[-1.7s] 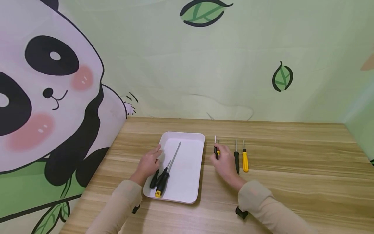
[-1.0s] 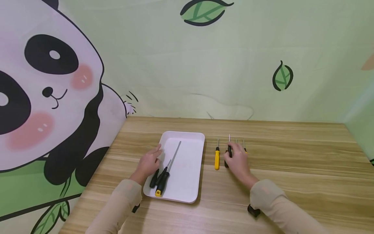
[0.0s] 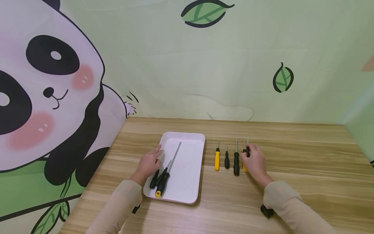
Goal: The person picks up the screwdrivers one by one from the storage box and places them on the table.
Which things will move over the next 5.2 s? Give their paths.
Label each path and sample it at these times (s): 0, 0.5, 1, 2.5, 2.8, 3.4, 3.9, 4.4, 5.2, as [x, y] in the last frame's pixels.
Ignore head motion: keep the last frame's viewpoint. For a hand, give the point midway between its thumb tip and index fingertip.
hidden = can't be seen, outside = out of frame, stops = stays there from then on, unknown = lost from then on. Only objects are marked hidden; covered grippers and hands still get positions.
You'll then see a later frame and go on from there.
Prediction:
right hand: [239, 147] [241, 147] [243, 149] [243, 155] [242, 154] [239, 149] [233, 149] [225, 151] [213, 153]

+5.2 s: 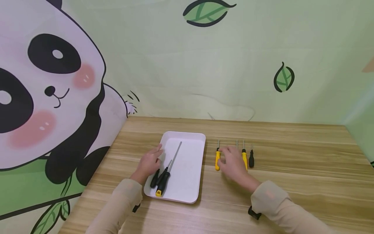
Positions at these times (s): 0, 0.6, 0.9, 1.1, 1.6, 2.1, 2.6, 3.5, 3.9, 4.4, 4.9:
right hand: [214, 152] [205, 156] [201, 158] [197, 160] [190, 163] [184, 165] [179, 167] [171, 170] [168, 171] [164, 175] [162, 175]

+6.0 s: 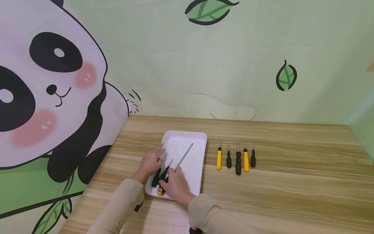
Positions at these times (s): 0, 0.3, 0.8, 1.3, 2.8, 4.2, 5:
long black screwdriver with yellow end cap: [174, 172] [174, 171] [174, 171] [175, 172] [179, 172] [181, 167] [187, 162]
right hand: [164, 173] [165, 173] [165, 172] [165, 173] [172, 172] [176, 165] [182, 160]

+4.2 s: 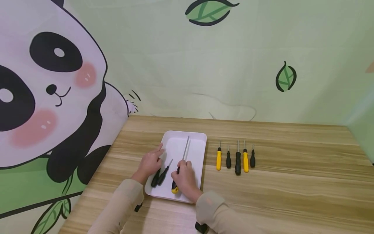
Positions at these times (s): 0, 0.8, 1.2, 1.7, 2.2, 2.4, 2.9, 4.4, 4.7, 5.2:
long black screwdriver with yellow end cap: [181, 167] [187, 162] [190, 159] [195, 157] [203, 156] [208, 155] [218, 153] [241, 153] [246, 153] [256, 154]
right hand: [175, 166] [181, 160] [185, 159] [189, 156] [197, 155] [201, 154] [210, 153] [232, 152] [237, 151] [245, 152]

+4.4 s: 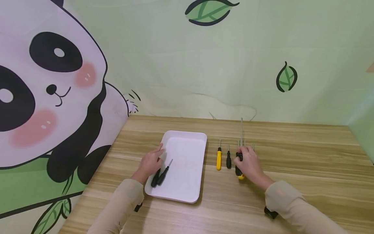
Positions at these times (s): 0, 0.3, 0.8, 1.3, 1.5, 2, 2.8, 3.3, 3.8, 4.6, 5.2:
long black screwdriver with yellow end cap: [241, 153] [246, 153] [256, 154] [261, 157] [261, 158] [261, 160] [259, 160] stops
right hand: [232, 152] [237, 152] [245, 153] [250, 156] [251, 157] [251, 158] [250, 158] [249, 158] [250, 155] [248, 155] [239, 157]

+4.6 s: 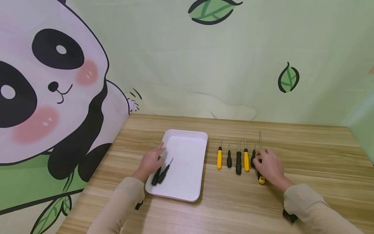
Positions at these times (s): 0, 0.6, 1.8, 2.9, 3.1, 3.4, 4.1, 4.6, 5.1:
right hand: [249, 154] [239, 156] [217, 163] [195, 163] [193, 163] [190, 162] [181, 163] [176, 165] [173, 165]

